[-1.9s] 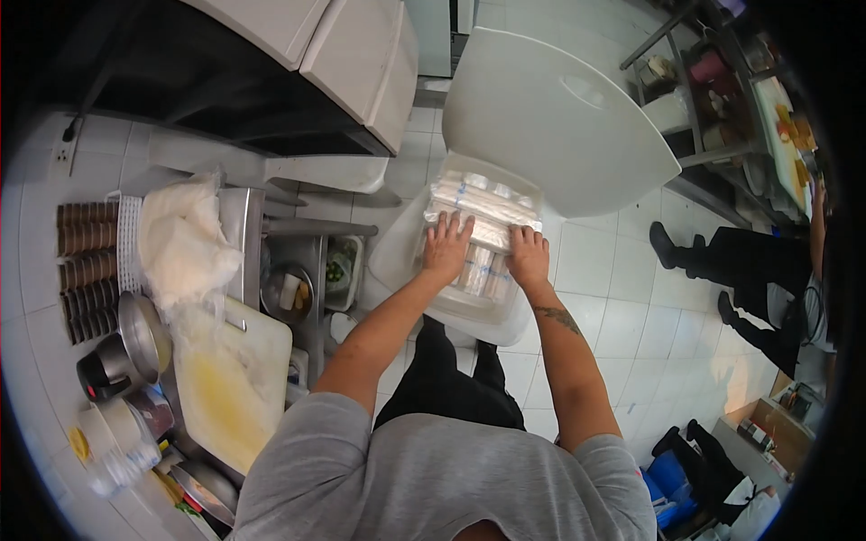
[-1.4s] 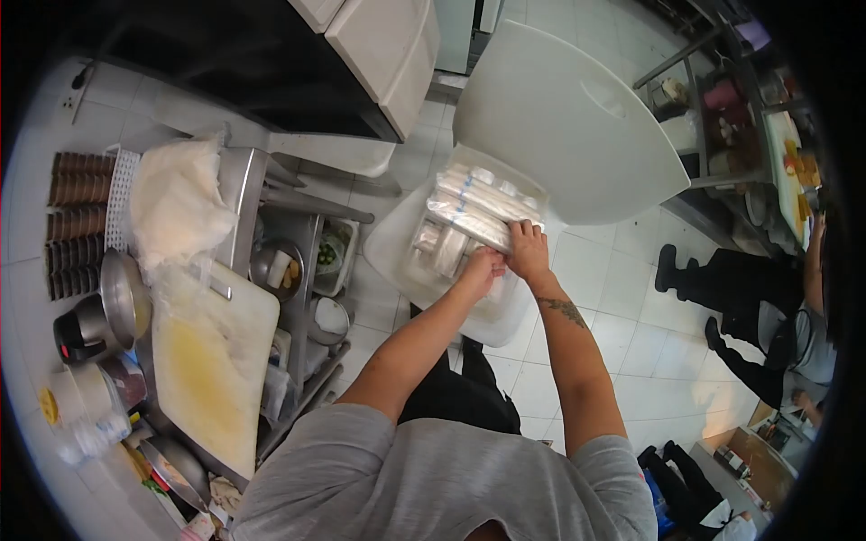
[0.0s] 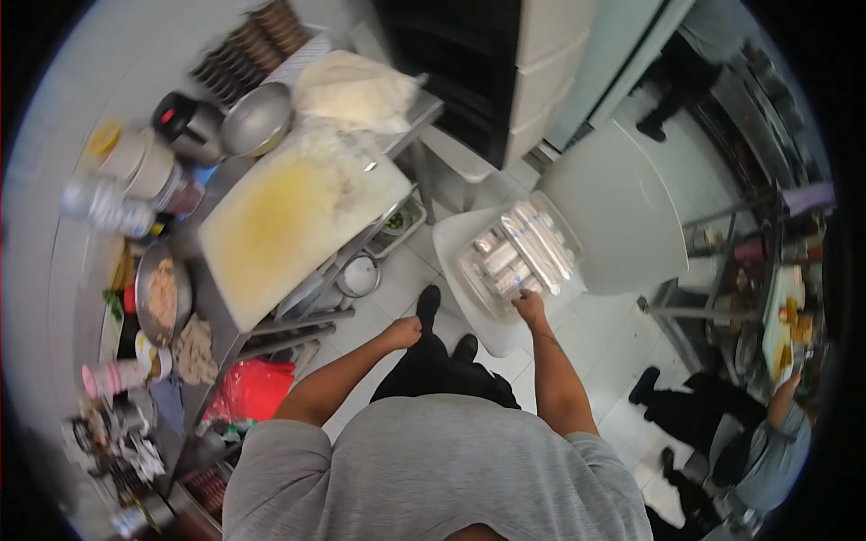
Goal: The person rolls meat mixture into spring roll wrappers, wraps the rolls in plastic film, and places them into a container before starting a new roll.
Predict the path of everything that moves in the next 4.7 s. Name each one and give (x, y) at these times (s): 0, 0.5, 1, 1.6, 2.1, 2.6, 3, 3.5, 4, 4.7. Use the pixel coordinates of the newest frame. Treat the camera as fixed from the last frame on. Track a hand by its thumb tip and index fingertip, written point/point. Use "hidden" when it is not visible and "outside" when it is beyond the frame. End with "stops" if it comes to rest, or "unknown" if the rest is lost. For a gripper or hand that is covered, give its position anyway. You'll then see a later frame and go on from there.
round spring roll wrapper: (352, 89) (352, 89) (345, 84) (293, 44) (302, 232) (285, 239) (283, 237) (213, 184) (267, 235) (265, 237)
left hand: (417, 333)/(416, 331) (383, 350)/(382, 339) (322, 342)/(329, 335) (267, 268)/(279, 249) (244, 228)/(240, 211) (233, 263)/(221, 240) (224, 225)/(220, 222) (172, 189)/(172, 179) (277, 307)/(282, 291) (293, 305)/(299, 293)
right hand: (510, 303)/(517, 292) (398, 158)/(394, 143) (342, 86)/(349, 85) outside (296, 174)/(303, 177) (295, 177)/(306, 164) (300, 183)/(303, 174) (250, 135)/(252, 130) (344, 211)/(330, 212) (336, 190)/(327, 188)

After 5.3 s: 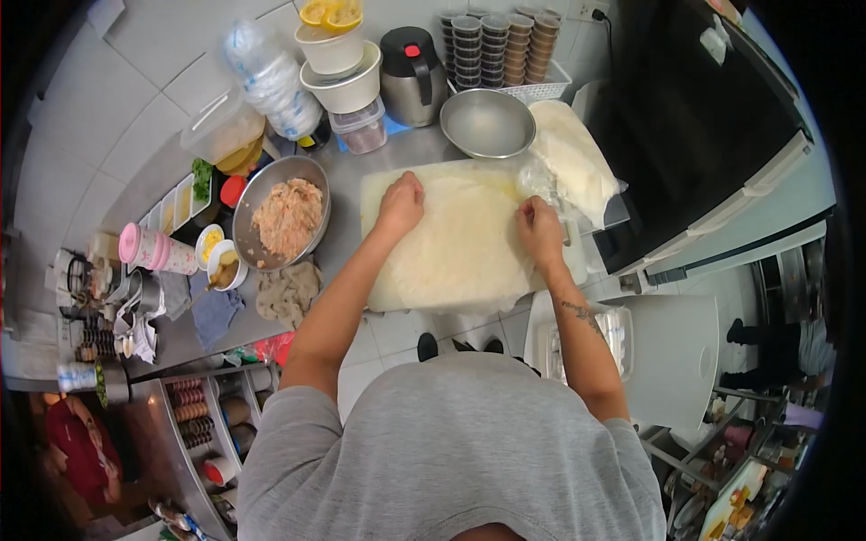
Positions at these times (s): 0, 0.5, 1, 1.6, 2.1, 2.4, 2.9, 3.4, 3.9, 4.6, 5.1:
left hand: (418, 197)/(417, 189) (497, 140)/(501, 133) (509, 206)/(509, 204) (445, 165)/(445, 159) (473, 116)/(473, 112) (422, 223)/(426, 221) (436, 193)/(441, 189) (445, 193)/(437, 182) (307, 207)/(285, 182) (320, 227)/(321, 214) (281, 213)/(294, 187)
right hand: (520, 215)/(523, 212) (517, 220)/(523, 188) (539, 227)/(542, 194) (536, 231)/(533, 199) (535, 230)/(533, 199) (534, 232)/(530, 201) (536, 230)/(531, 202) (538, 229)/(533, 203) (422, 239)/(406, 224) (314, 256)/(316, 241) (326, 242)/(333, 186)

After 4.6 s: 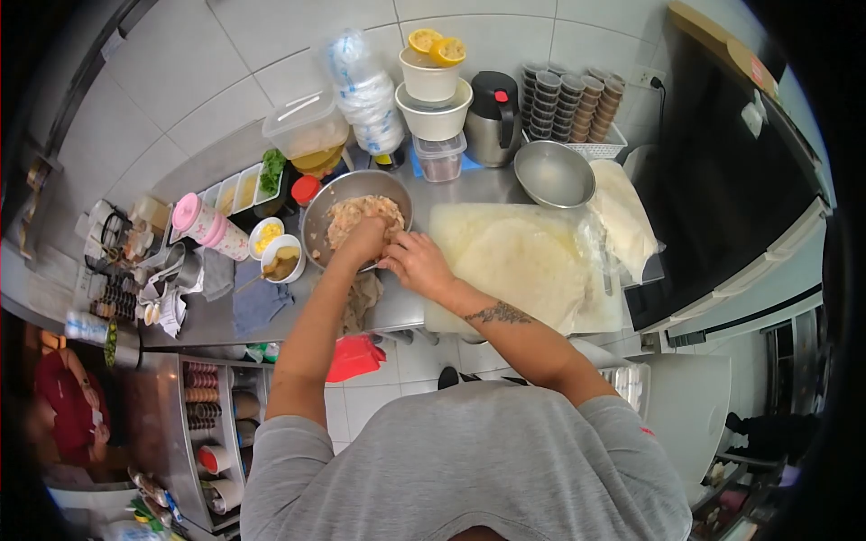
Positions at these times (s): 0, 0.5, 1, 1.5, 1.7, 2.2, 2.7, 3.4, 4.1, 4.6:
portion of pink meat filling: hidden (344, 232) (526, 286) (526, 286) (523, 282) (526, 287) (524, 290) stops
left hand: (388, 243)/(390, 231) (361, 220)/(376, 198) (522, 282)/(527, 270) (514, 294)/(522, 288) (515, 287)/(518, 278) (515, 291)/(517, 282) (511, 295)/(520, 278) (510, 234)/(516, 225) (516, 238)/(517, 231) (483, 259)/(487, 249)
right hand: (384, 267)/(388, 254) (402, 256)/(417, 206) (571, 315)/(569, 306) (553, 306)/(553, 294) (534, 298)/(531, 286) (540, 295)/(539, 284) (530, 303)/(528, 272) (530, 299)/(527, 276) (529, 299)/(527, 276) (531, 302)/(531, 265)

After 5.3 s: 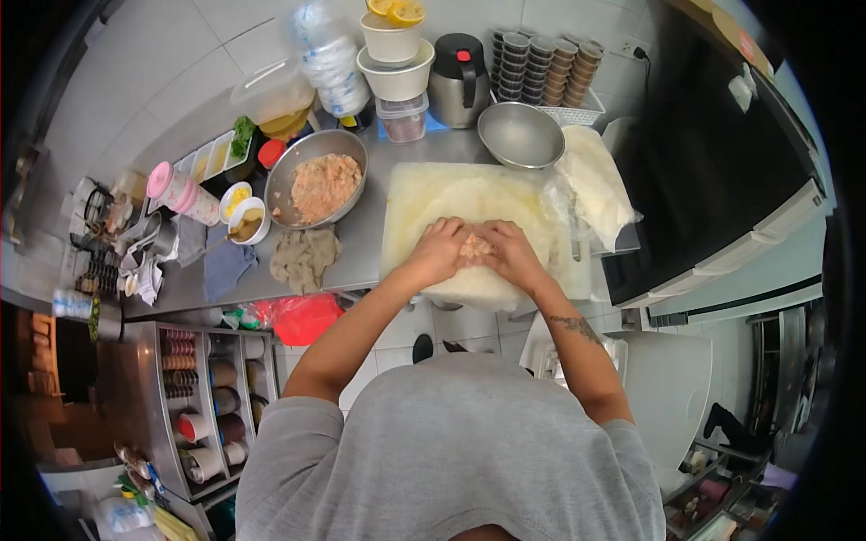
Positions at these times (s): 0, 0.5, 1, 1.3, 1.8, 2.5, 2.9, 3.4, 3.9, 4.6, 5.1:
left hand: (466, 250)/(470, 232) (456, 255)/(464, 238) (473, 252)/(471, 244) (472, 250)/(474, 245) (455, 252)/(458, 240) (445, 247)/(444, 243) (461, 245)/(464, 242) (486, 245)/(489, 243) (490, 247)/(494, 242) (484, 248)/(481, 232) (460, 254)/(459, 237)
right hand: (480, 253)/(478, 235) (484, 260)/(481, 237) (490, 254)/(490, 239) (492, 252)/(489, 242) (472, 252)/(468, 237) (453, 254)/(451, 230) (483, 255)/(480, 239) (512, 257)/(508, 236) (514, 247)/(513, 236) (506, 260)/(504, 228) (481, 251)/(479, 235)

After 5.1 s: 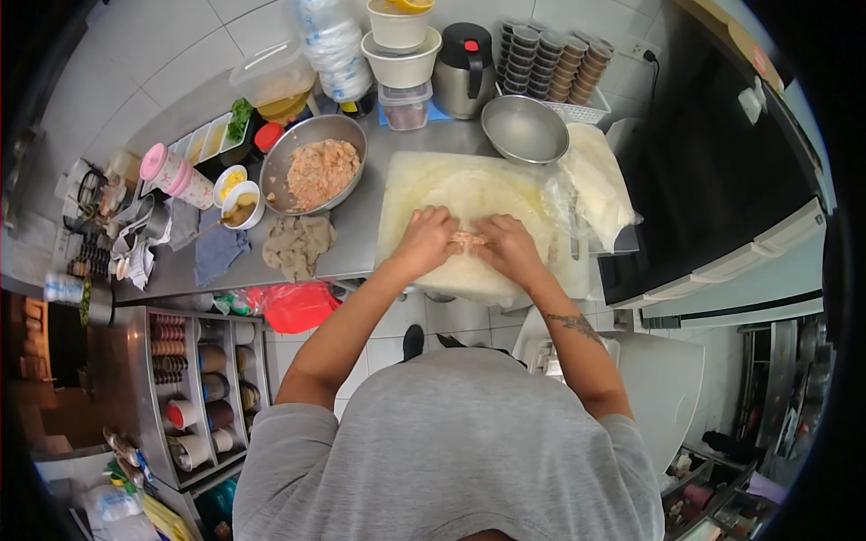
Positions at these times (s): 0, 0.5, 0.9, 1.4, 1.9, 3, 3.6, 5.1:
left hand: (458, 247)/(457, 230) (444, 249)/(447, 228) (432, 240)/(434, 218) (437, 239)/(439, 234) (431, 231)/(434, 229) (366, 176)/(353, 174) (368, 176)/(358, 170) (449, 247)/(454, 231)
right hand: (480, 245)/(478, 228) (499, 253)/(497, 225) (461, 247)/(460, 235) (457, 233)/(456, 205) (524, 249)/(522, 234) (566, 229)/(564, 217) (553, 232)/(552, 222) (462, 247)/(455, 227)

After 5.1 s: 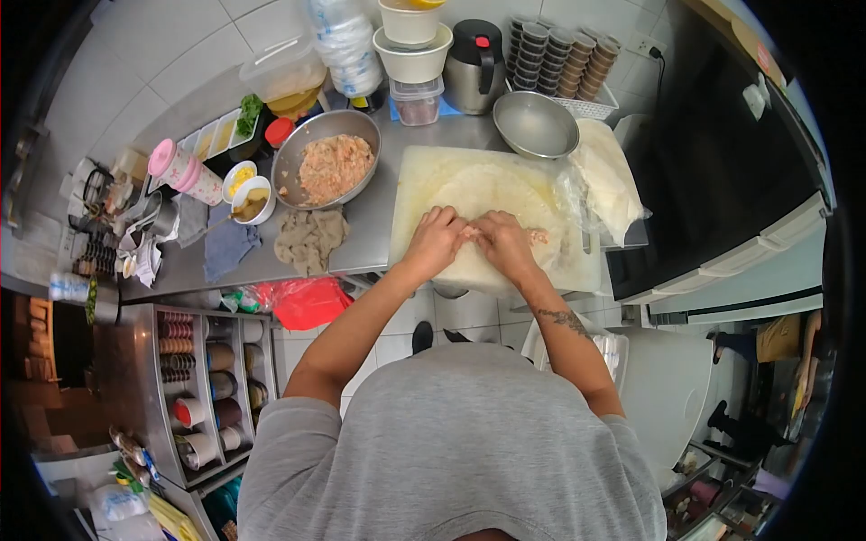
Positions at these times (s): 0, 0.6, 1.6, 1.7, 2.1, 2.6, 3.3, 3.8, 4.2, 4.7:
round spring roll wrapper: (487, 227) (487, 227) (487, 227) (487, 227) (487, 227) (488, 229) (497, 207) (496, 207) (493, 212) (493, 215)
left hand: (463, 240)/(468, 225) (444, 239)/(447, 205) (445, 238)/(451, 201) (445, 240)/(456, 203) (452, 264)/(462, 221) (450, 266)/(464, 256) (471, 202)/(469, 198) (470, 239)/(474, 220) (456, 239)/(459, 223) (466, 247)/(468, 231)
right hand: (476, 241)/(469, 221) (517, 242)/(514, 218) (525, 248)/(525, 223) (532, 248)/(530, 224) (538, 247)/(534, 230) (537, 288)/(531, 236) (505, 251)/(500, 223) (490, 243)/(489, 218) (522, 246)/(522, 224) (498, 248)/(495, 229)

